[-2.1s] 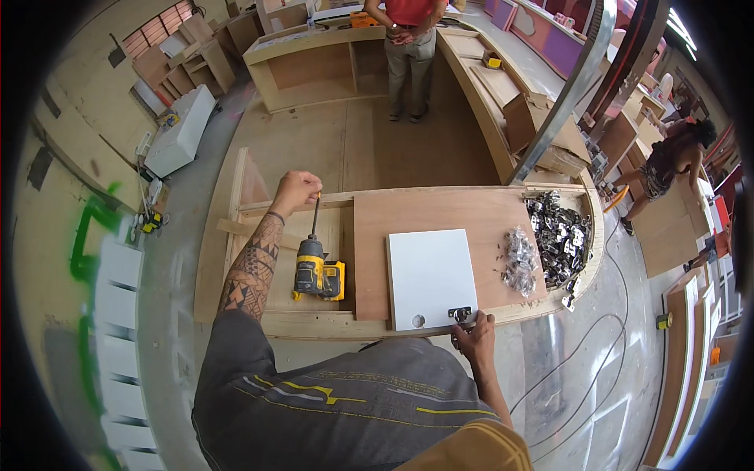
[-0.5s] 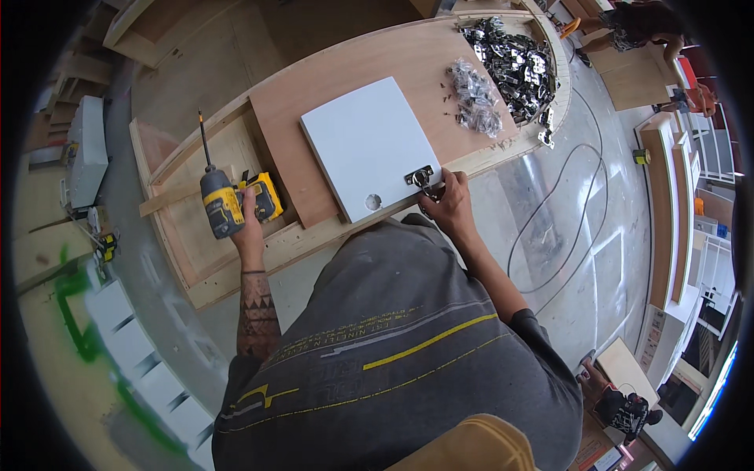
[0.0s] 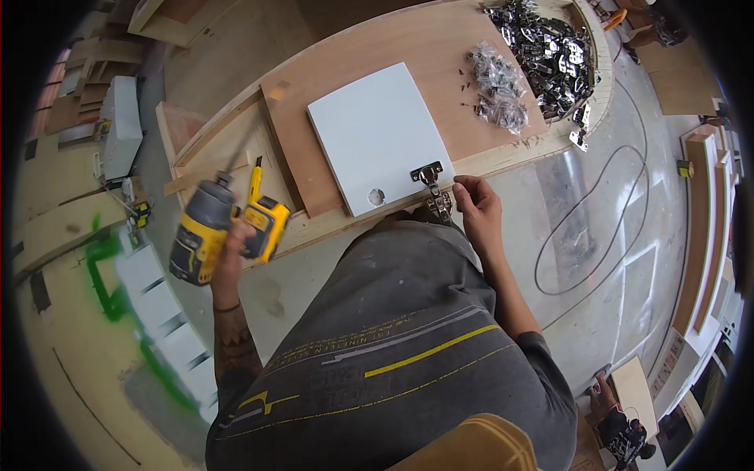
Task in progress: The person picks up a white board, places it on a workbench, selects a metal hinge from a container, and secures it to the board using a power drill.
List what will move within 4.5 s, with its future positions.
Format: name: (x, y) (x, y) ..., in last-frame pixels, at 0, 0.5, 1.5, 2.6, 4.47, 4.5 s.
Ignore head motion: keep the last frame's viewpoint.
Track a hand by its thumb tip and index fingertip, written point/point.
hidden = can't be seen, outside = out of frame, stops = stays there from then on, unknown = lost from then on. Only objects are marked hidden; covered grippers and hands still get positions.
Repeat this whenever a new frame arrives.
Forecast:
yellow and black cordless drill: (219, 232) (311, 251) (333, 232) (334, 230) (348, 209) (349, 206)
small dark screw: (271, 118) (412, 173) (422, 177) (421, 174) (428, 173) (430, 172)
left hand: (235, 225)/(228, 201) (339, 269)/(332, 258) (362, 256)/(343, 232) (359, 256)/(337, 230) (373, 233)/(344, 204) (376, 228)/(346, 205)
right hand: (456, 186)/(458, 178) (436, 201)/(457, 167) unknown

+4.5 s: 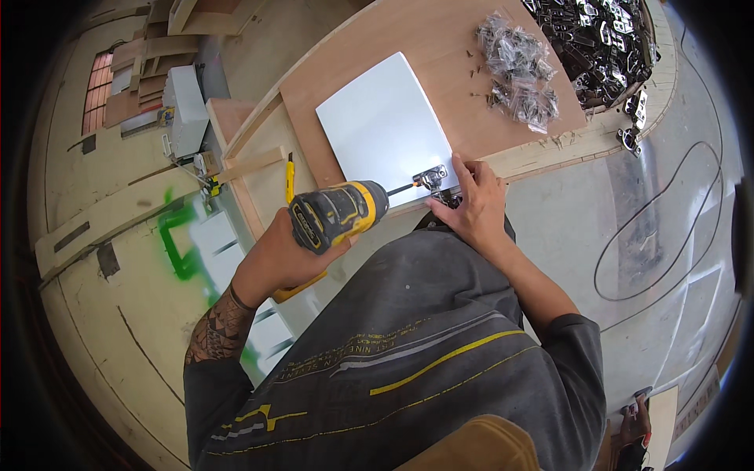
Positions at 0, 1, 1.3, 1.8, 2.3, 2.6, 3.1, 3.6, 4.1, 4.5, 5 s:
yellow and black cordless drill: (337, 217) (290, 257) (296, 258) (312, 263) (327, 267) (349, 284) (350, 278) (350, 256) (349, 233) (351, 220) (368, 214)
small dark screw: hidden hidden hidden (471, 150) (457, 167) (466, 182) (452, 179) (438, 176) (435, 177) (439, 175) (442, 174)
left hand: (350, 244)/(333, 216) (349, 249)/(341, 237) (352, 254)/(345, 242) (367, 265)/(358, 253) (375, 273)/(366, 259) (380, 292)/(375, 260) (381, 291)/(376, 259) (368, 280)/(366, 244) (370, 267)/(337, 228) (365, 255)/(333, 211) (380, 249)/(349, 208)
right hand: (435, 203)/(456, 156) (483, 93)/(480, 89) (479, 88)/(478, 84) (478, 150)/(473, 146) (467, 161)/(454, 164) (477, 175)/(464, 178) (460, 176)/(447, 182) (451, 184)/(441, 180) (453, 189)/(444, 187) (465, 190)/(459, 186) (463, 195)/(458, 187)

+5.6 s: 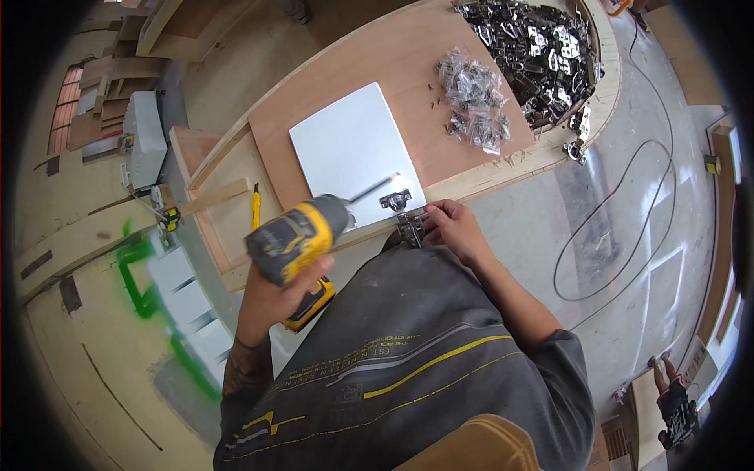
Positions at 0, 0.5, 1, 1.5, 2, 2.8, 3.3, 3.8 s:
yellow and black cordless drill: (299, 245) (187, 266) (214, 243) (231, 234) stops
small dark screw: hidden hidden hidden hidden hidden (411, 169) (431, 160) (435, 172)
left hand: (323, 263)/(316, 250) (214, 236)/(211, 228) (240, 215)/(236, 207) (252, 213)/(252, 206) (302, 244)/(300, 237) (410, 184)/(411, 168) (427, 165)/(424, 157) (428, 176)/(428, 168)
right hand: (433, 211)/(427, 211) (463, 122)/(462, 118) (464, 109)/(467, 112) (441, 94)/(441, 97) (442, 90)/(443, 91) (424, 167)/(419, 164) (436, 163)/(428, 159) (438, 166)/(433, 173)

